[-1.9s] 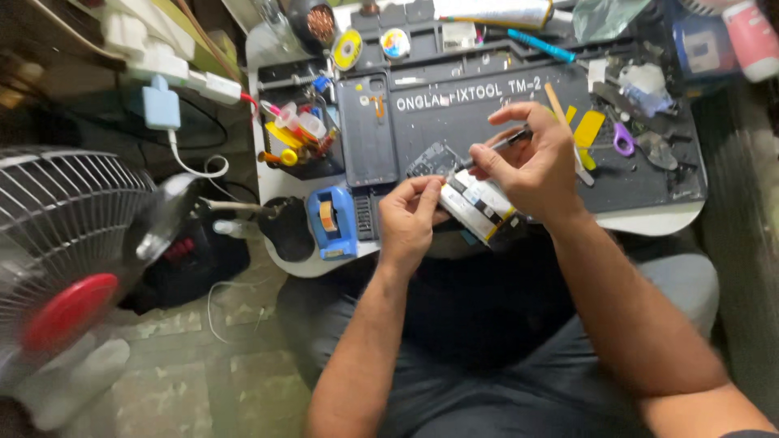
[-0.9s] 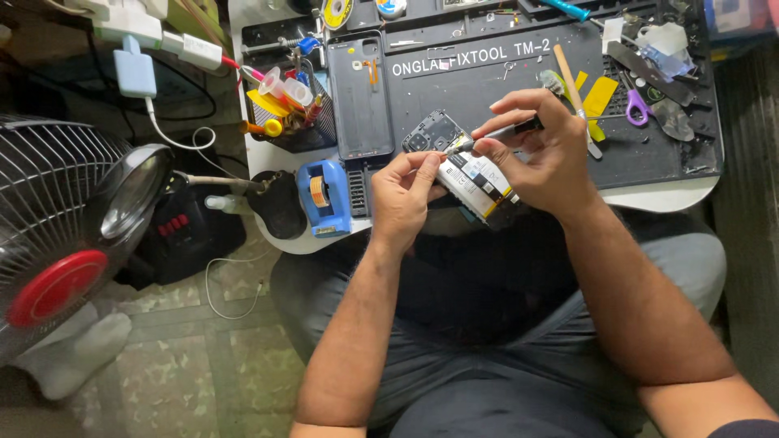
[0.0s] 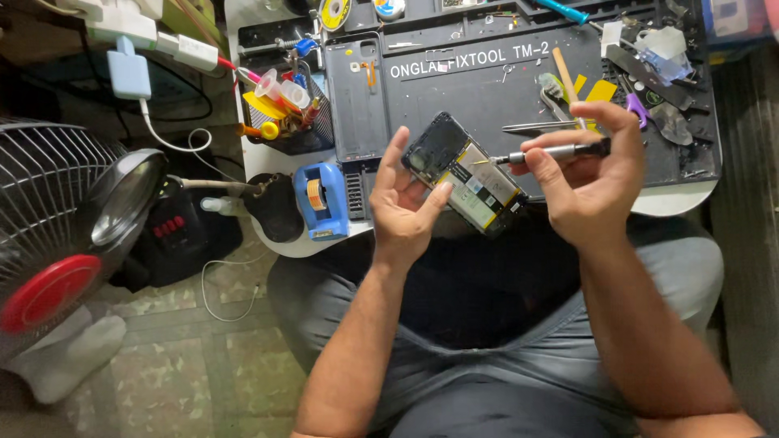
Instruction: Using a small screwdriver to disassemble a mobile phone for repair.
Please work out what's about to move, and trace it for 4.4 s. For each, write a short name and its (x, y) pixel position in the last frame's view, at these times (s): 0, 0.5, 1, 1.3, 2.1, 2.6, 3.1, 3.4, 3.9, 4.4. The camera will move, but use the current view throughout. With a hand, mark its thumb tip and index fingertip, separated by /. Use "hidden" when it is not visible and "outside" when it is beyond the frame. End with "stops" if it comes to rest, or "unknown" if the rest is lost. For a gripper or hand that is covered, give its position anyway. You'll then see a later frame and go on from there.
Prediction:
opened mobile phone with exposed battery: (465, 175) (466, 180) (468, 190) (466, 191) (466, 200) (468, 204) (468, 205) (467, 202) stops
small black and silver screwdriver: (548, 153) (548, 169) (539, 169) (519, 176) (485, 168) (463, 139) (456, 133) (459, 105) (459, 83) (487, 143)
left hand: (449, 188)/(402, 132) (448, 196)/(416, 150) (455, 206)/(424, 158) (454, 205)/(426, 158) (457, 204)/(425, 153) (446, 192)/(416, 150) (447, 193)/(419, 151) (446, 194)/(414, 152) (437, 192)/(437, 164) (444, 184)/(443, 165)
right hand: (528, 149)/(571, 118) (529, 161)/(575, 134) (521, 159)/(566, 135) (498, 170)/(543, 144) (473, 175)/(486, 141) (433, 139)/(464, 132) (423, 137)/(461, 123) (432, 128)/(433, 111) (439, 74)/(455, 54) (474, 122)/(491, 113)

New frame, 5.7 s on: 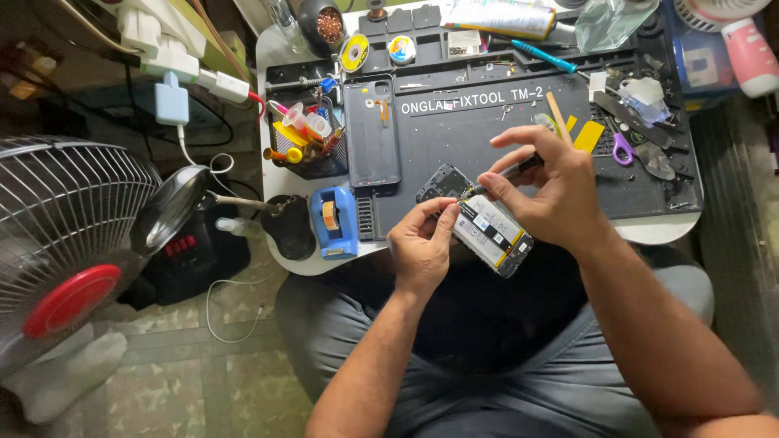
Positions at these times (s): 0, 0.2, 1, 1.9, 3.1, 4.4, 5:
opened mobile phone with exposed battery: (476, 221) (475, 221) (473, 222) (485, 217) (475, 217) (478, 213) (459, 213)
small black and silver screwdriver: (505, 174) (503, 170) (517, 174) (525, 201) (476, 183) (474, 153) (551, 104)
left hand: (459, 204)/(458, 198) (457, 205)/(458, 199) (446, 204)/(422, 174) (459, 233)/(436, 188) (452, 234)/(429, 192) (468, 233)/(437, 181) (442, 224)/(404, 175)
right hand: (489, 172)/(500, 143) (482, 171)/(489, 142) (511, 162)/(524, 137) (507, 196)/(552, 167) (462, 185)/(460, 163) (463, 154)/(470, 131) (526, 121)/(530, 112)

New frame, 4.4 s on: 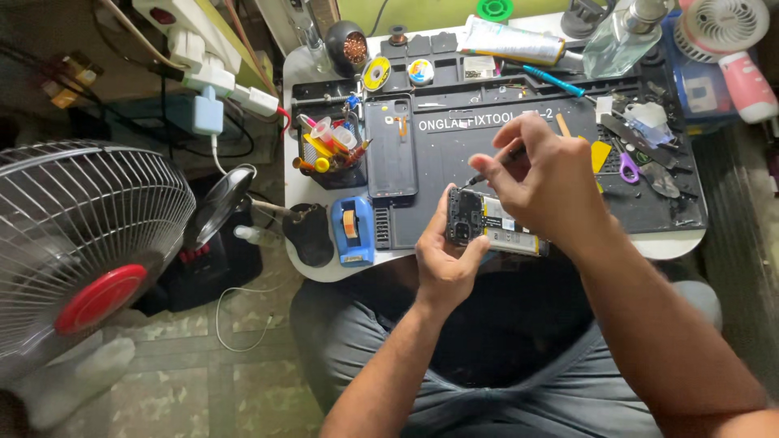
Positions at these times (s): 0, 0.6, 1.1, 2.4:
opened mobile phone with exposed battery: (495, 224) (477, 224) (447, 252) (456, 261)
small black and silver screwdriver: (497, 165) (569, 123) (472, 169) hidden
left hand: (486, 242)/(456, 193) (462, 233)/(426, 186) (413, 219)/(438, 199) (405, 212)/(465, 208)
right hand: (486, 166)/(494, 145) (544, 138)/(549, 130) (486, 172)/(484, 166) (431, 156)/(442, 124)

